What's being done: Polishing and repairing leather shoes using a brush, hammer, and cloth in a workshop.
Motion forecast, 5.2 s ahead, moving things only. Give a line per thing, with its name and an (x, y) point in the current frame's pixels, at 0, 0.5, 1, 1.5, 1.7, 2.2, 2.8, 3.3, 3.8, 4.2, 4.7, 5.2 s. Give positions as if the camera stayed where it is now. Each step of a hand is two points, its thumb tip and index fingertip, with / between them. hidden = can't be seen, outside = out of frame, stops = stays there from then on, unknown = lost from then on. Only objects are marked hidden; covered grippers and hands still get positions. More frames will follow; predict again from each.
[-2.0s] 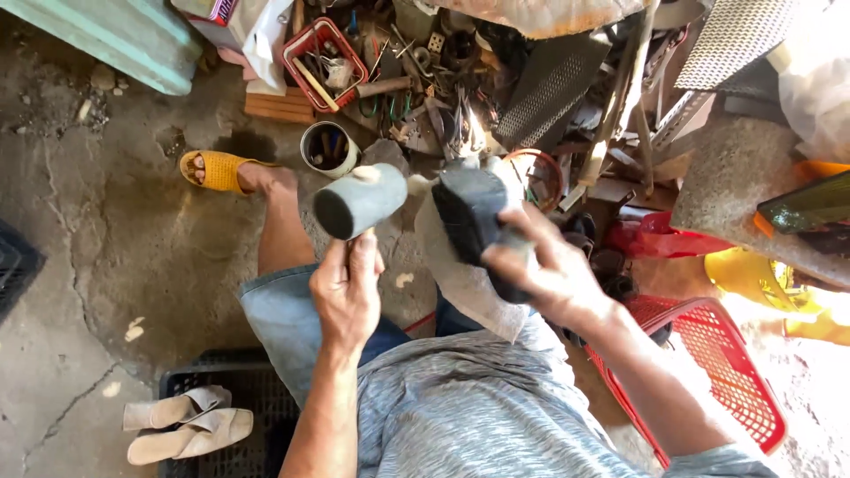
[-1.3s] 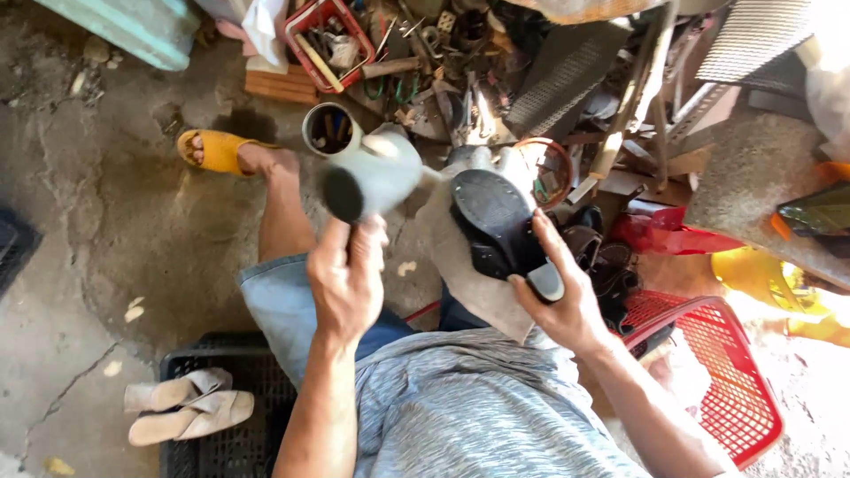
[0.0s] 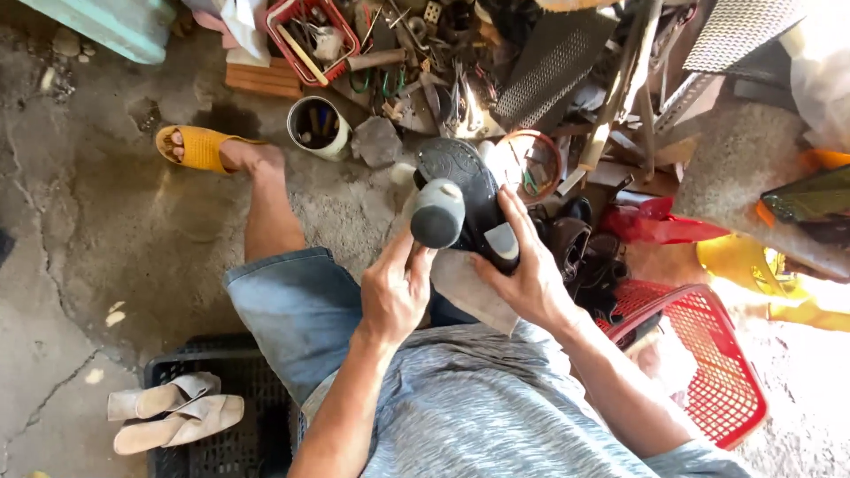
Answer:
black heeled leather shoe: (471, 197) (466, 195) (466, 195) (464, 198) (469, 190) (488, 241) (514, 219) (506, 207) (505, 211) (501, 222) (504, 244) (501, 241)
grey rubber mallet: (437, 216) (439, 268) (438, 274) (454, 254) (449, 257) (380, 220) (430, 236) (433, 233) (445, 242) (395, 238) (439, 231) (445, 231)
left hand: (423, 242)/(424, 217) (434, 285)/(431, 272) (427, 304)/(436, 295) (438, 277)/(445, 262) (439, 275)/(445, 262) (385, 260)/(398, 265) (425, 270)/(427, 258) (425, 266)/(429, 251) (432, 275)/(440, 258) (394, 278)/(406, 294) (430, 266)/(435, 261) (436, 258)/(436, 252)
right hand: (472, 260)/(501, 192) (471, 267)/(504, 186) (472, 270)/(504, 187) (471, 270)/(504, 187) (469, 265)/(506, 185) (520, 286)/(519, 225) (564, 225)/(611, 181) (525, 186)/(572, 139) (518, 175)/(563, 123) (485, 196)/(513, 118) (486, 205)/(489, 134) (497, 240)/(531, 152)

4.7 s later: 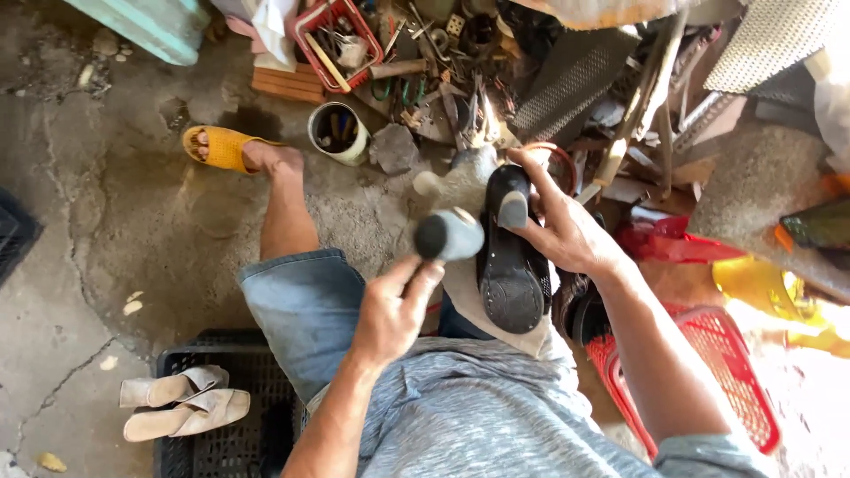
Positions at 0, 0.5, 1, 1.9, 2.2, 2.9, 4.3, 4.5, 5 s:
black heeled leather shoe: (513, 252) (510, 249) (505, 253) (512, 260) (496, 231) (489, 191) (528, 207) (533, 203) (525, 212)
grey rubber mallet: (449, 236) (455, 236) (425, 211) (457, 223) (435, 215) (427, 188) (448, 239) (432, 252) (440, 238)
left hand: (439, 271)/(443, 266) (445, 263)/(445, 257) (431, 251)/(435, 261) (450, 254)/(453, 249) (434, 251)/(441, 241) (424, 224)/(433, 233) (438, 267)/(439, 248) (420, 286)/(425, 283) (432, 264)/(435, 251)
right hand: (497, 213)/(502, 143) (507, 247)/(544, 162) (498, 254)/(534, 178) (526, 223)/(538, 174) (500, 193)/(524, 142) (479, 134)/(512, 84) (595, 165)/(597, 136) (597, 181)/(606, 154) (582, 203)/(601, 177)

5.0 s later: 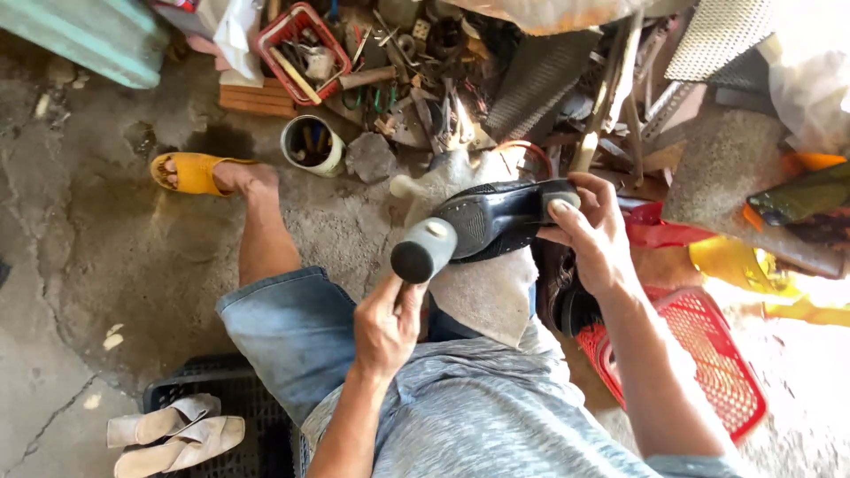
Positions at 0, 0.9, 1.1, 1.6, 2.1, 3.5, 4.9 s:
black heeled leather shoe: (505, 218) (472, 222) (474, 212) (458, 202) (467, 198) (528, 171) (474, 189)
grey rubber mallet: (424, 251) (417, 234) (410, 222) (432, 236) (421, 259) (278, 295) hidden
left hand: (418, 277)/(419, 264) (412, 264)/(413, 247) (402, 265)/(411, 247) (427, 266)/(431, 260) (418, 291)/(421, 287) (316, 310)/(300, 298) (253, 295)/(243, 301)
right hand: (559, 206)/(575, 179) (503, 264)/(525, 217) (481, 280)/(511, 225) (463, 277)/(497, 223) (470, 275)/(508, 223) (521, 244)/(552, 204) (477, 245)/(511, 211)

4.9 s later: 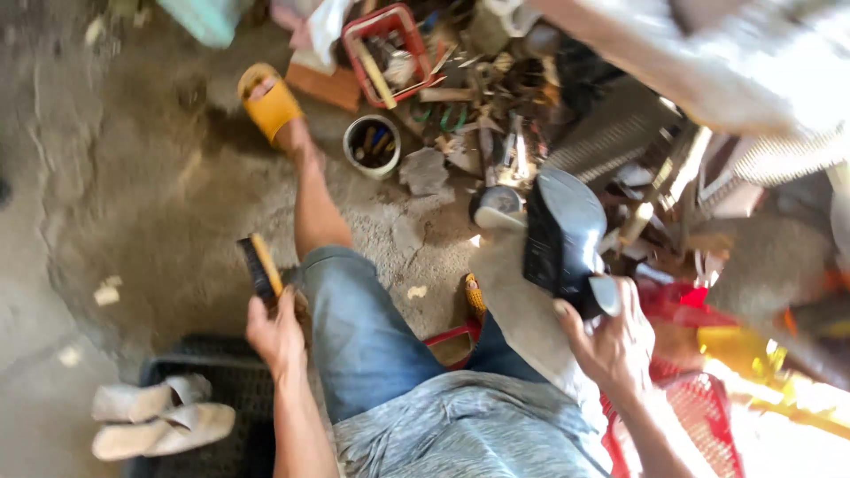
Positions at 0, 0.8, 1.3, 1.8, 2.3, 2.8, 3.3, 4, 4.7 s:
black heeled leather shoe: (566, 246) (581, 320) (584, 330) (584, 325) (578, 310) (586, 325) (594, 322) (595, 319) (590, 311)
wooden shoe brush: (262, 270) (525, 298) (562, 317) (573, 326) (559, 308) (555, 294) (567, 293) (580, 325) (574, 347)
left hand: (292, 290)/(278, 293) (525, 344)/(497, 285) (553, 342)/(542, 294) (551, 349)/(552, 302) (538, 348)/(539, 301) (547, 329)/(541, 278) (557, 324)/(548, 271) (574, 371)/(577, 313) (547, 372)/(550, 326)
right hand: (559, 303)/(597, 277) (616, 357)/(597, 312) (639, 330)/(596, 300) (638, 326)/(602, 348) (630, 311)/(597, 323) (642, 326)/(591, 339) (625, 347)/(622, 312) (680, 367)/(649, 292) (679, 368)/(632, 299)

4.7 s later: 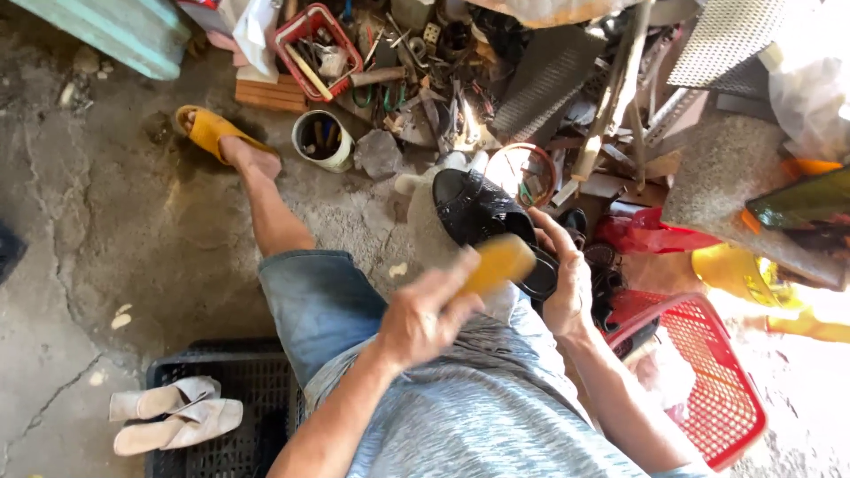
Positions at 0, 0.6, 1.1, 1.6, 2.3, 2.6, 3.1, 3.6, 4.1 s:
black heeled leather shoe: (491, 226) (496, 239) (521, 227) (522, 238) (534, 269) (520, 242) (517, 221) (395, 315) (192, 387)
wooden shoe brush: (494, 267) (456, 205) (481, 217) (453, 242) (491, 230) (484, 210) (454, 235) (251, 307) (225, 445)
left hand: (473, 295)/(468, 251) (446, 227)/(432, 182) (480, 265)/(465, 222) (458, 276)/(436, 234) (485, 250)/(471, 200) (467, 237)/(458, 188) (476, 270)/(454, 242) (300, 331)/(286, 325) (279, 443)/(244, 427)
right hand: (571, 257)/(534, 208) (521, 255)/(521, 214) (573, 229)/(536, 226) (560, 259)/(553, 232) (553, 292)/(551, 246) (542, 271)/(538, 225) (558, 250)/(543, 234) (448, 363)/(436, 315) outside/(245, 389)

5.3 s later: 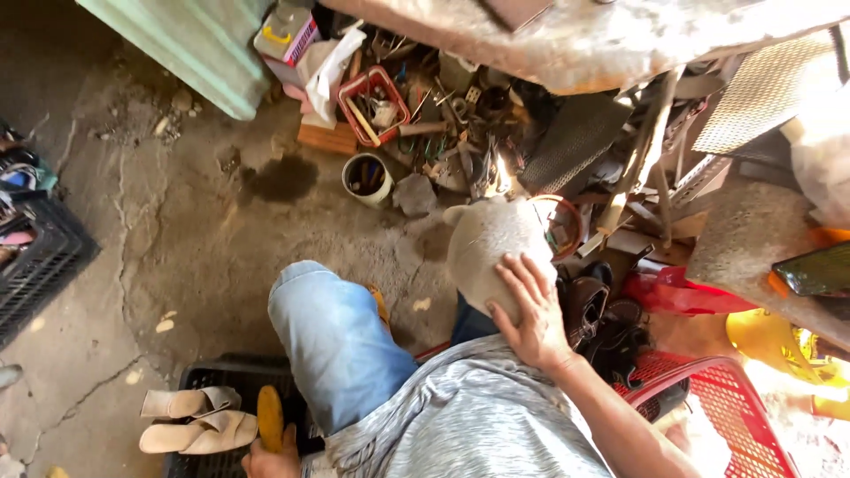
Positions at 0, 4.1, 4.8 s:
wooden shoe brush: (271, 420) (491, 261) (500, 271)
left hand: (293, 424)/(274, 446) (534, 384)/(536, 337) (492, 298)/(488, 259)
right hand: (493, 307)/(499, 267) (544, 299)/(513, 275) (555, 243)/(519, 255)

